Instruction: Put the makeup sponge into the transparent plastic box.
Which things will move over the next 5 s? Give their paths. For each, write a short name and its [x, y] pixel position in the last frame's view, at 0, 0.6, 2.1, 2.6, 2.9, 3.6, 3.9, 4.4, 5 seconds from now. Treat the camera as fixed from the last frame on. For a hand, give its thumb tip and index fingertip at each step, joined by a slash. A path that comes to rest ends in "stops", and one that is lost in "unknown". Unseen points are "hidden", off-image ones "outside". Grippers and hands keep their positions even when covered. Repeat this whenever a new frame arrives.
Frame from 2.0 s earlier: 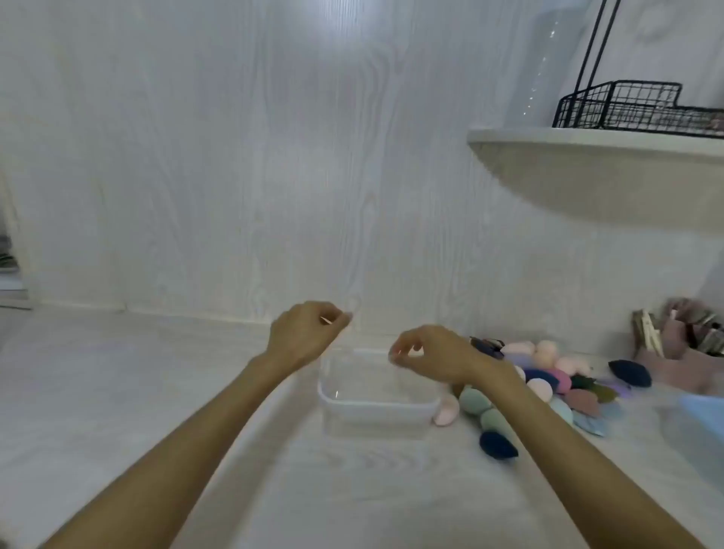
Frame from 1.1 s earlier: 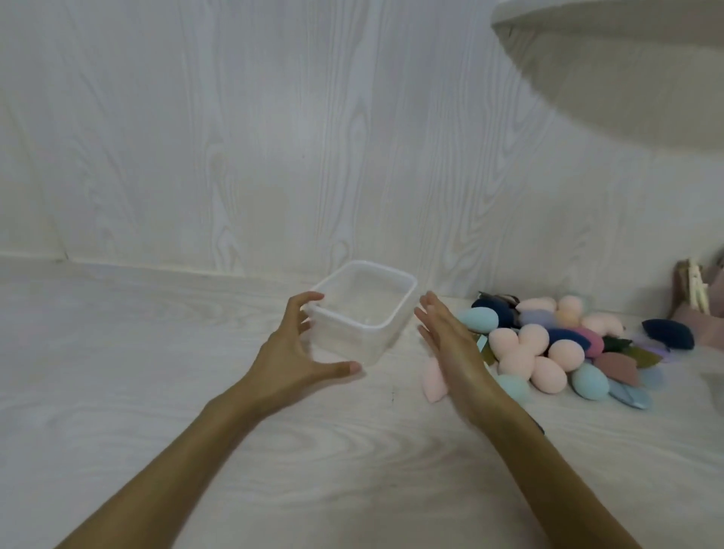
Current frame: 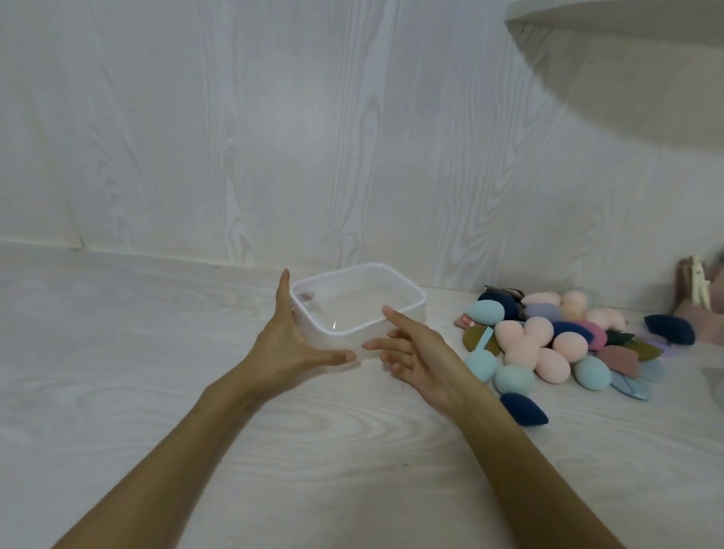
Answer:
transparent plastic box with hinged lid: [358, 310] [362, 317] [362, 317] [376, 328] [365, 326] [359, 347] [361, 358] stops
pale pink makeup sponge: [447, 364] [447, 364] [447, 364] [447, 364] [447, 364] [464, 295] [317, 307] [292, 335] [293, 350]
left hand: [360, 361]/[289, 267] [358, 364]/[293, 278] [355, 366]/[283, 263] [362, 385]/[326, 251] [351, 371]/[305, 249] [312, 327]/[296, 263] [311, 333]/[291, 253] [306, 334]/[317, 302] [313, 331]/[315, 317]
right hand: [379, 309]/[386, 332] [387, 303]/[386, 337] [446, 273]/[421, 271] [435, 243]/[422, 222] [410, 241]/[388, 240] [453, 294]/[448, 278] [321, 298]/[330, 287] [309, 328]/[317, 326] [321, 334]/[312, 329]

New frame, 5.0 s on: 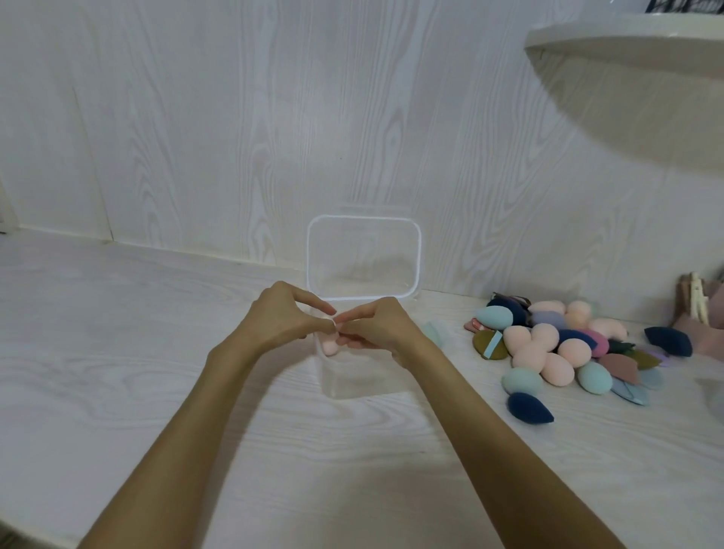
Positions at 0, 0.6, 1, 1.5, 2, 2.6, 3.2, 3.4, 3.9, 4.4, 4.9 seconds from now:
light blue makeup sponge: [431, 335] [425, 338] [447, 248] [347, 331] [354, 333] [359, 336] stops
mint green makeup sponge: [521, 381] [521, 381] [521, 381] [521, 381] [521, 381] [521, 381] [521, 381] [508, 383] [405, 313] [380, 336] [380, 334]
left hand: [337, 326]/[340, 313] [329, 323]/[338, 314] [332, 326]/[343, 316] [330, 323]/[340, 316] [342, 318]/[352, 315] [355, 326]/[353, 316] [360, 326]/[355, 317] [361, 326]/[355, 317] [363, 328]/[359, 316] [360, 320]/[338, 316] [363, 318]/[370, 302]
right hand: [343, 330]/[335, 325] [434, 348]/[411, 324] [435, 252]/[447, 237] [350, 335]/[360, 322] [353, 339]/[358, 326] [455, 289]/[448, 287] [502, 360]/[544, 366] [490, 360]/[520, 372] [400, 315]/[408, 299] [376, 336]/[380, 321] [372, 335]/[378, 320]

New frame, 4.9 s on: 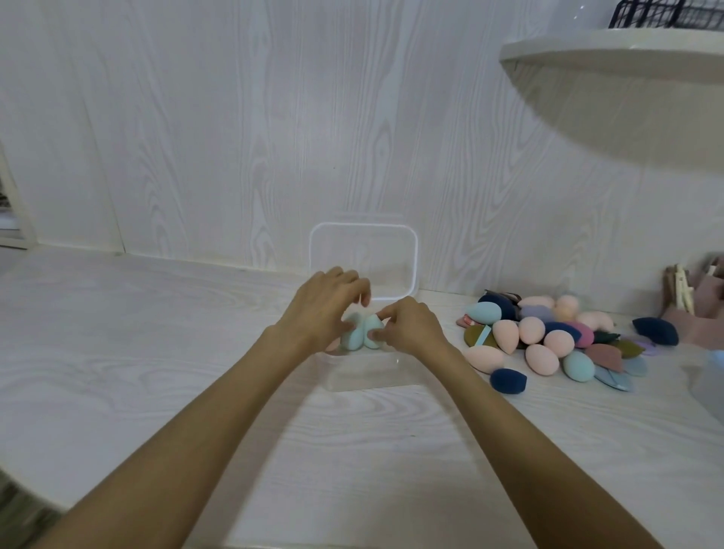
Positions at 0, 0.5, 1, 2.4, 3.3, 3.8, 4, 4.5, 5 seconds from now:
pale pink makeup sponge: [333, 344] [332, 346] hidden hidden [319, 357] stops
light blue makeup sponge: [353, 332] [354, 333] [353, 330] [354, 330] [346, 342] stops
peach pink makeup sponge: [484, 359] [484, 359] [484, 359] [392, 313] [391, 329] [391, 332] [389, 332] stops
left hand: [357, 316]/[363, 301] [368, 329]/[382, 314] [373, 324]/[381, 305] [368, 319]/[384, 299] [341, 343]/[375, 331] [341, 331]/[376, 328] [340, 333]/[382, 319] [344, 333]/[392, 315] [347, 331]/[389, 314]
right hand: [366, 332]/[372, 318] [367, 332]/[379, 318] [482, 344]/[475, 336] [393, 317]/[393, 296] [422, 335]/[389, 323] [420, 337]/[390, 325] [418, 337]/[388, 325] [401, 338]/[386, 323] [470, 315]/[473, 299]

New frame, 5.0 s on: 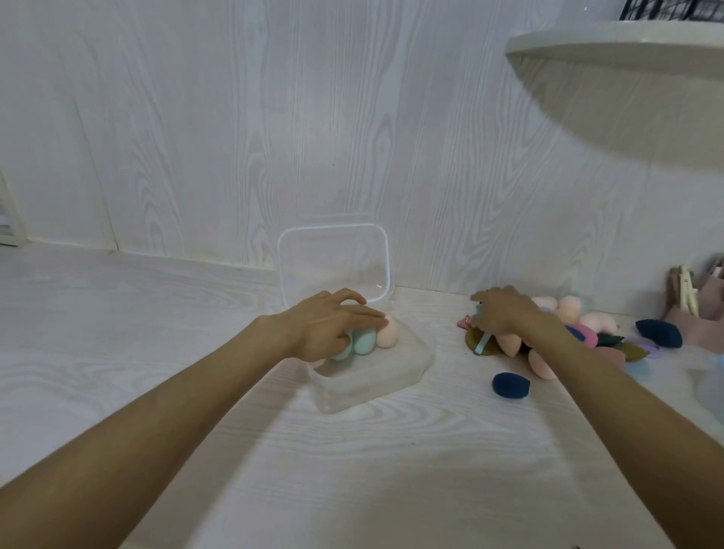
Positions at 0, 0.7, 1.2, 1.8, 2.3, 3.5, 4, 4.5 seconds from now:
sky blue makeup sponge: [480, 309] [399, 324] [395, 337] [396, 340] [396, 339] [396, 345] hidden hidden
pink teardrop makeup sponge: [509, 343] [509, 343] [509, 343] [509, 343] [509, 343] [388, 326] [377, 340] [371, 347]
left hand: [345, 333]/[389, 315] [347, 333]/[377, 326] [346, 332]/[380, 326] [344, 332]/[389, 332] [343, 332]/[393, 332] [346, 330]/[387, 327] [340, 328]/[361, 321] [338, 329]/[376, 322]
right hand: [472, 316]/[474, 300] [398, 328]/[400, 308] [391, 328]/[387, 309] [396, 338]/[394, 315] [512, 318]/[501, 304] [389, 326]/[385, 318] [377, 345]/[380, 324] [376, 355]/[381, 331]

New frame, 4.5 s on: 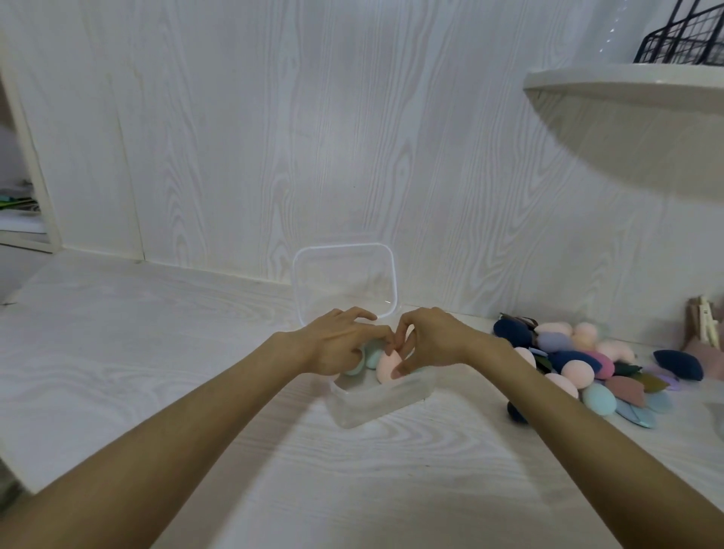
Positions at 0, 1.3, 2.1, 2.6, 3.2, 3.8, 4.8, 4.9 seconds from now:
mint green makeup sponge: [373, 355] [371, 352] [371, 352] [371, 352] [371, 352] [355, 346] hidden hidden
pink egg-shaped makeup sponge: [525, 358] [525, 358] [526, 359] [500, 310] [357, 371] [358, 372] [388, 375] [386, 377]
left hand: [355, 347]/[392, 341] [357, 348]/[392, 341] [356, 347]/[391, 340] [351, 348]/[389, 337] [350, 350]/[380, 333] [354, 338]/[366, 329] [384, 388]/[372, 375] [383, 388]/[387, 375]
right hand: [392, 374]/[397, 351] [402, 357]/[411, 335] [508, 372]/[509, 348] [486, 297]/[479, 296] [371, 362]/[365, 348] [360, 365]/[366, 351] [381, 370]/[385, 352] [382, 368]/[385, 353]

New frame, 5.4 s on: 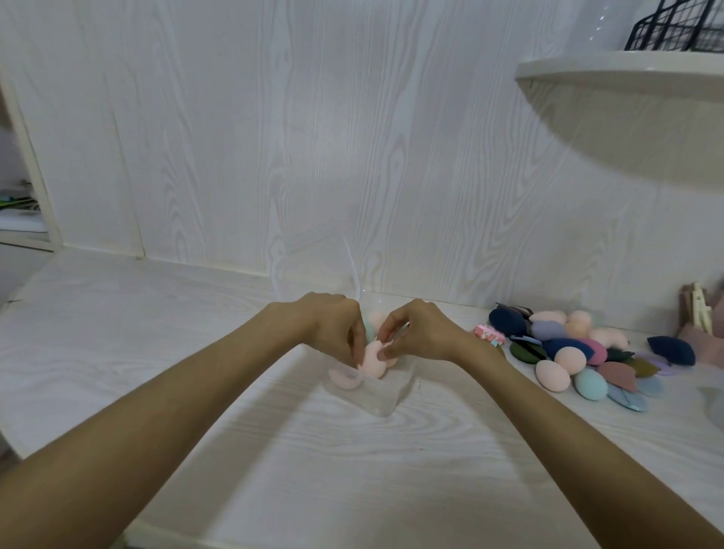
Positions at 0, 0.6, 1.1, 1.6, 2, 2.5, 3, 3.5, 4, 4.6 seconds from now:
mint green makeup sponge: [369, 333] [365, 337] stops
pink egg-shaped makeup sponge: [552, 376] [552, 376] [552, 376] [552, 376] [557, 378] [379, 351] [370, 379] [371, 377] stops
left hand: [365, 366]/[361, 362] [356, 352]/[365, 347] [354, 356]/[380, 344] [355, 354]/[380, 343] [354, 353]/[380, 342] [352, 354]/[376, 341] [352, 355]/[362, 349] [353, 353]/[348, 349] [352, 337]/[351, 338] [345, 358]/[371, 329]
right hand: [378, 358]/[379, 344] [375, 355]/[375, 343] [378, 361]/[389, 340] [537, 361]/[541, 347] [536, 363]/[544, 355] [377, 350]/[379, 334] [369, 372]/[362, 361] [373, 373]/[363, 358] [377, 377]/[366, 360] [381, 374]/[370, 360]

